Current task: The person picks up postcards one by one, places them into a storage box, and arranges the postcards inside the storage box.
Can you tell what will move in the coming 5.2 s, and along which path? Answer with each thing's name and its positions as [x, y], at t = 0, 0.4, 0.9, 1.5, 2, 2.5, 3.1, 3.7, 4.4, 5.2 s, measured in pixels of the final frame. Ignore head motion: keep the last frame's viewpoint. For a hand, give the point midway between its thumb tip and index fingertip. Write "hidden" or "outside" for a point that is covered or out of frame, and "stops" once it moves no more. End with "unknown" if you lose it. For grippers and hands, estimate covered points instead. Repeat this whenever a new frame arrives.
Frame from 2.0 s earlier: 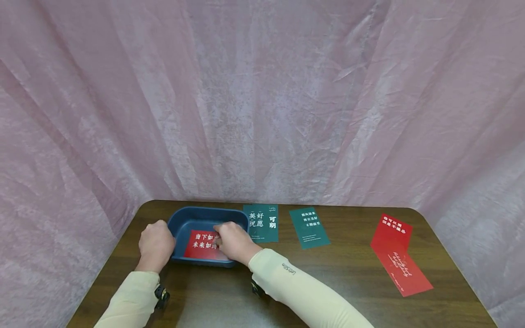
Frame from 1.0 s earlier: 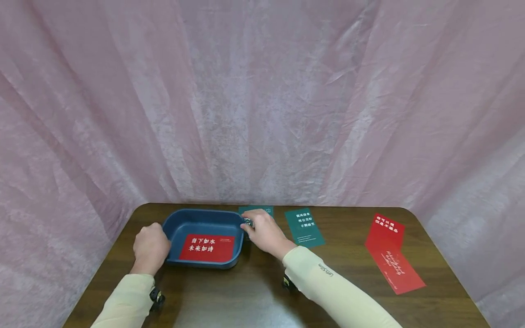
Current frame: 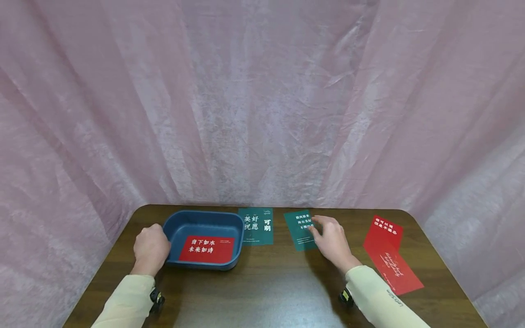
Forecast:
red postcard with cursive English script: [394, 267] [394, 267] [389, 273] [390, 270] [387, 268] [385, 269] [380, 265] [363, 253] [339, 235] [292, 221]
right hand: [307, 221] [357, 230] [384, 251] [378, 257] [376, 263] [380, 265] [374, 261] [363, 241] [336, 217] [288, 207]

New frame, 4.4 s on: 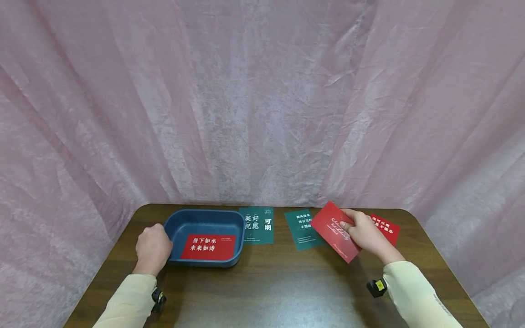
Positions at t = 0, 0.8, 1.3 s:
red postcard with cursive English script: [338, 232] [291, 218] [287, 214]
right hand: [336, 217] [288, 206] [283, 200]

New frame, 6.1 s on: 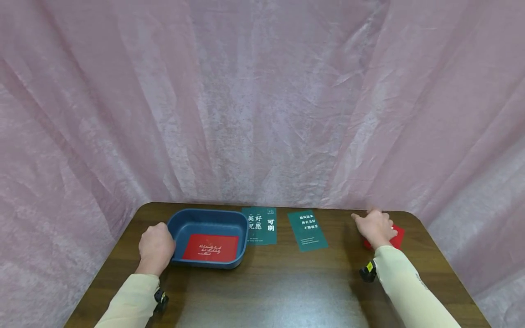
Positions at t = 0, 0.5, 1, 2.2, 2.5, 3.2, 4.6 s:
red portrait postcard with Chinese text: [395, 238] [383, 239] [382, 240] [367, 240] [361, 239] [351, 239] [301, 204]
right hand: [357, 215] [389, 234] [381, 237] [368, 239] [360, 240] [355, 232] [305, 190]

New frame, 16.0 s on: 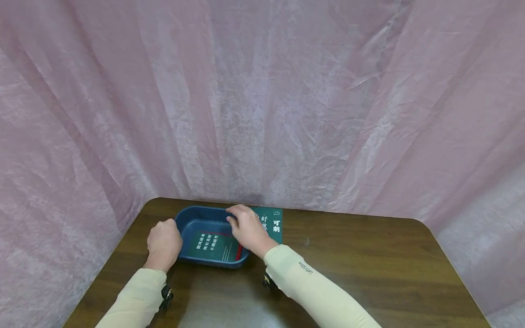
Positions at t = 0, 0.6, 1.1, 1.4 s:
green postcard reading 美好祝愿: [262, 221] [261, 224] [285, 234] [307, 237]
green postcard reading 未来可期: [276, 226] [276, 226] [285, 218] [286, 229]
right hand: [225, 214] [255, 226] [285, 243] [305, 242]

